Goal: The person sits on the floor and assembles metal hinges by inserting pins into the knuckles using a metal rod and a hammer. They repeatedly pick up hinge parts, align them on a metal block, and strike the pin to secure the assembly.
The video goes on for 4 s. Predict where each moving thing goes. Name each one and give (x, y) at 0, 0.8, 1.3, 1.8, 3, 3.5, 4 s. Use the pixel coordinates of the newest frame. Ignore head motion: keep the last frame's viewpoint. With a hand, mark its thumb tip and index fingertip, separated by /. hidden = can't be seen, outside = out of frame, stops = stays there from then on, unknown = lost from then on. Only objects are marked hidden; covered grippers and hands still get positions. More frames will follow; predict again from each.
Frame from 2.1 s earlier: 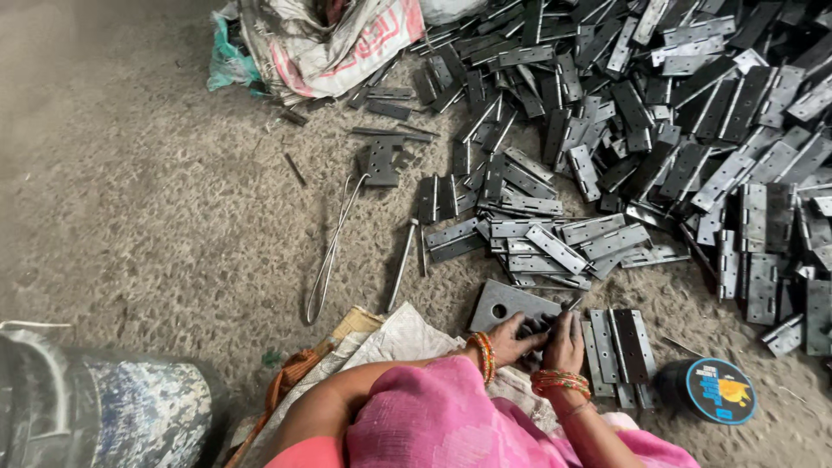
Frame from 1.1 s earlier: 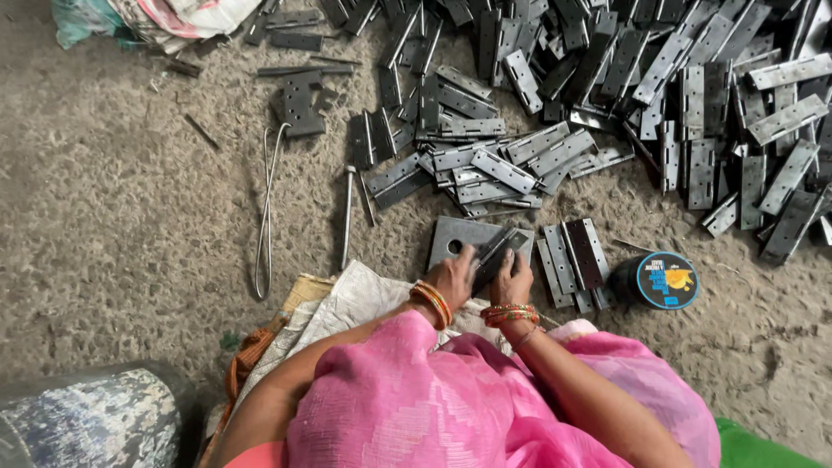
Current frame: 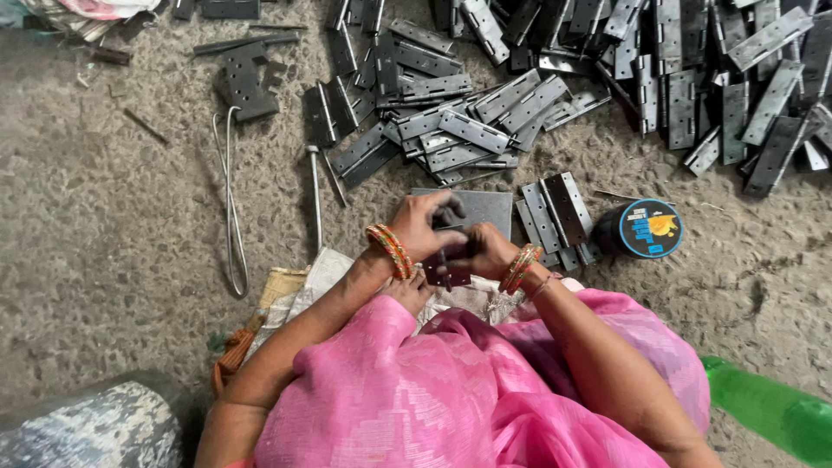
dark metal hinge: (451, 250) (491, 200) (486, 204) (533, 173) (547, 200) stops
dark metal hinge: (365, 153) (365, 153) (365, 153) (365, 153) (369, 167) (388, 173) (486, 202)
left hand: (463, 234)/(459, 209) (408, 187)/(403, 179) (405, 197)/(398, 187) (385, 197)/(370, 187) (379, 189)/(348, 170) (386, 174)/(376, 169) (443, 204)/(445, 198)
right hand: (445, 271)/(441, 262) (486, 199)/(488, 185) (486, 197)/(487, 188) (537, 186)/(546, 181) (528, 201)/(529, 186) (499, 201)/(495, 192) (503, 193)/(505, 187)

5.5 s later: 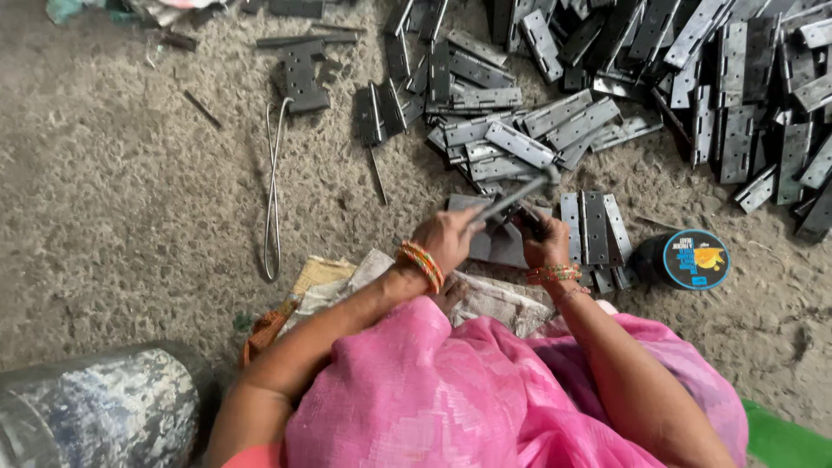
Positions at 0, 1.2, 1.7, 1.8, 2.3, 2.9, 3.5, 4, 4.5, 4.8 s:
bolt-shaped metal hammer rod: (510, 200) (492, 191) (487, 202) (479, 199) (438, 202) (480, 226) (450, 215) (389, 191) (432, 188) (432, 188)
dark metal hinge: (520, 217) (520, 217) (516, 218) (514, 219) (520, 228) (526, 230) (582, 221) (579, 232) stops
left hand: (481, 221)/(485, 198) (473, 209)/(479, 191) (468, 230)/(469, 207) (461, 225)/(459, 212) (435, 220)/(429, 214) (459, 248)/(460, 230) (438, 230)/(434, 223) (394, 207)/(387, 201) (466, 199)/(471, 171) (504, 191)/(523, 146)
right hand: (516, 220)/(517, 208) (520, 221)/(521, 209) (515, 222)/(515, 210) (513, 219)/(513, 204) (553, 240)/(537, 230) (543, 238)/(547, 225) (604, 223)/(608, 209) (620, 209)/(631, 189) (584, 209)/(583, 196) (576, 220)/(578, 205)

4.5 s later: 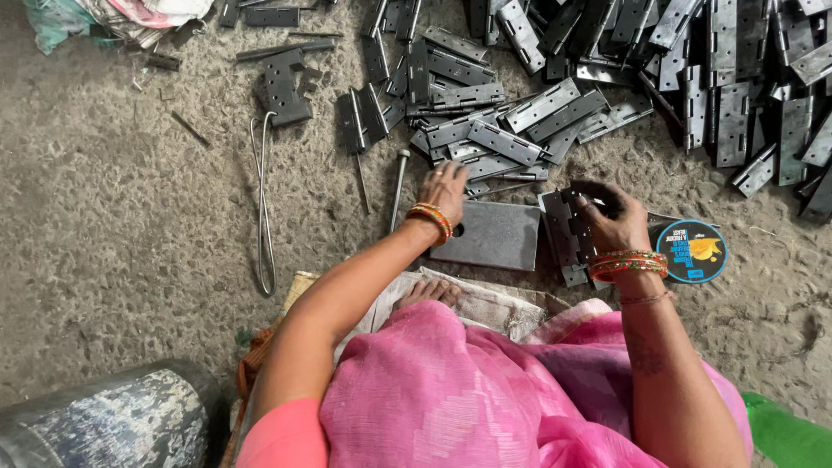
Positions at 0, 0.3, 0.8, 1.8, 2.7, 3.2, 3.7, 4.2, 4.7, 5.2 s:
shiny steel hinge: (504, 143) (510, 146) (486, 163) (483, 188) (514, 217) (513, 205) (474, 226) (455, 232) (457, 219) (446, 220)
left hand: (461, 197)/(464, 167) (498, 185)/(515, 139) (466, 182)/(470, 169) (455, 205)/(469, 179) (501, 228)/(497, 202) (489, 209)/(478, 188) (463, 238)/(450, 220) (437, 232)/(430, 232) (426, 220)/(421, 212) (413, 219)/(422, 193)
right hand: (579, 201)/(577, 187) (571, 213)/(572, 197) (567, 211)/(565, 197) (565, 207)/(561, 195) (512, 205)/(512, 203) (539, 176)/(523, 178) (476, 212)/(468, 210) (454, 216)/(452, 213) (445, 219)/(446, 207) (430, 222)/(427, 198)

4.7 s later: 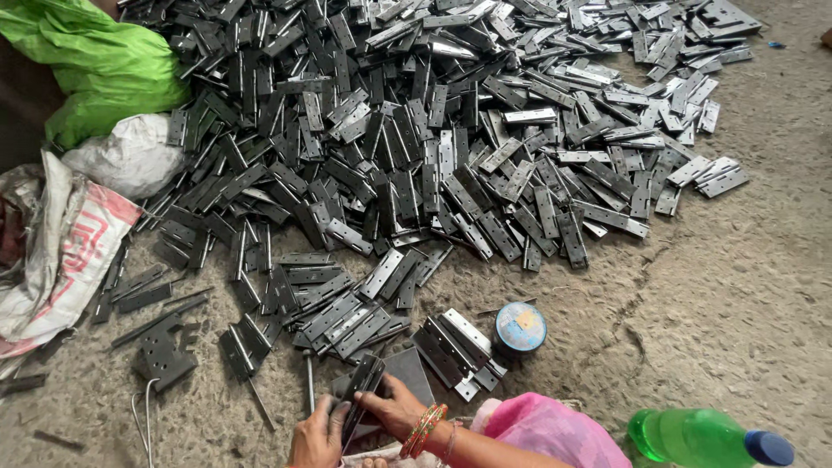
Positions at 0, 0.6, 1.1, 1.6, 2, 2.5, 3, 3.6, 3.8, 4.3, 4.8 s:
bolt-shaped metal hammer rod: (311, 387) (311, 387) (311, 387) (311, 387) (311, 387) (311, 387) (311, 387) (297, 395) (290, 388) outside (352, 368)
shiny steel hinge: (360, 390) (344, 397) (331, 403) (315, 409) (387, 394) (406, 405) (418, 341) (412, 344) (407, 349) (396, 354) (410, 355)
left hand: (344, 406)/(338, 401) (332, 413)/(331, 382) unknown
right hand: (358, 395)/(356, 383) (342, 406)/(332, 385) unknown

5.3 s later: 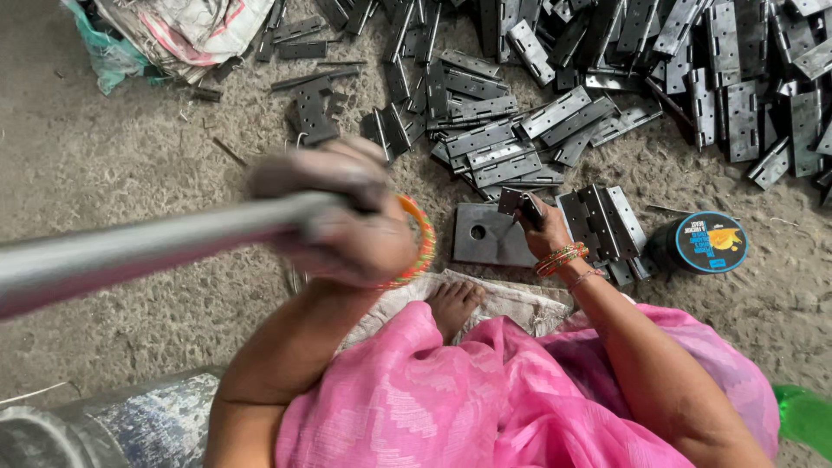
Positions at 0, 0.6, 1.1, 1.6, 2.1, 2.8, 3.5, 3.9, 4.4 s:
bolt-shaped metal hammer rod: hidden (334, 55) (501, 204) outside (471, 135) (468, 157) (495, 192) (524, 143) (441, 214)
shiny steel hinge: (521, 207) (516, 209) (520, 211) (496, 208) (526, 195) (546, 194) (548, 203) (556, 204) (527, 223)
left hand: (365, 220)/(373, 183) (364, 142)/(370, 116) (469, 229)/(470, 211) (203, 201)/(151, 160) (471, 162)/(465, 144) (483, 170)/(482, 166) (503, 201)/(501, 196) (494, 212)/(487, 177) (456, 224)/(447, 223)
right hand: (516, 213)/(516, 204) (511, 211)/(509, 202) (513, 212)/(511, 197) (501, 213)/(496, 198) (522, 199)/(523, 190) (540, 196)/(540, 195) (543, 204)/(539, 201) (543, 209)/(539, 198) (525, 234)/(507, 223)

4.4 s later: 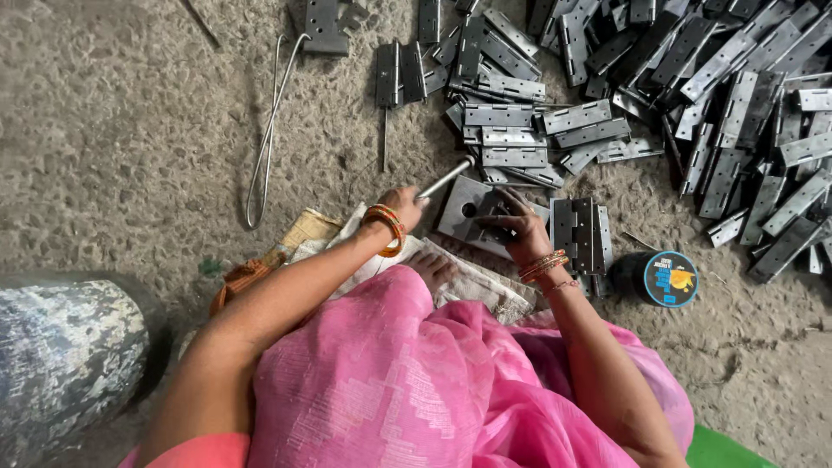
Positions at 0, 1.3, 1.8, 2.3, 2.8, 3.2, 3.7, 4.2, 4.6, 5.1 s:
bolt-shaped metal hammer rod: (442, 181) (498, 190) (482, 213) (471, 209) (428, 190) (421, 186) (418, 180) (432, 187) (428, 155) (405, 168)
dark jar with blue-rimmed lid: (662, 279) (662, 279) (662, 279) (662, 279) (662, 279) (662, 279) (660, 288) (680, 331) (719, 360) (719, 360)
shiny steel hinge: (504, 216) (516, 222) (513, 223) (519, 224) (551, 209) (602, 217) (581, 230) stops
left hand: (432, 195)/(421, 192) (460, 210)/(446, 205) (447, 224)/(440, 218) (443, 225)/(433, 221) (412, 206)/(403, 198) (407, 201)/(398, 194) (407, 194)/(397, 187) (421, 200)/(409, 189) (419, 172)/(410, 175) (391, 187)/(381, 173)
right hand: (497, 226)/(486, 210) (510, 241)/(528, 236) (511, 239)/(527, 234) (516, 239)/(533, 230) (550, 220)/(566, 213) (613, 230)/(620, 217) (596, 233)/(642, 218) (647, 309)/(690, 294) (614, 242)/(654, 221) (575, 223)/(577, 215)

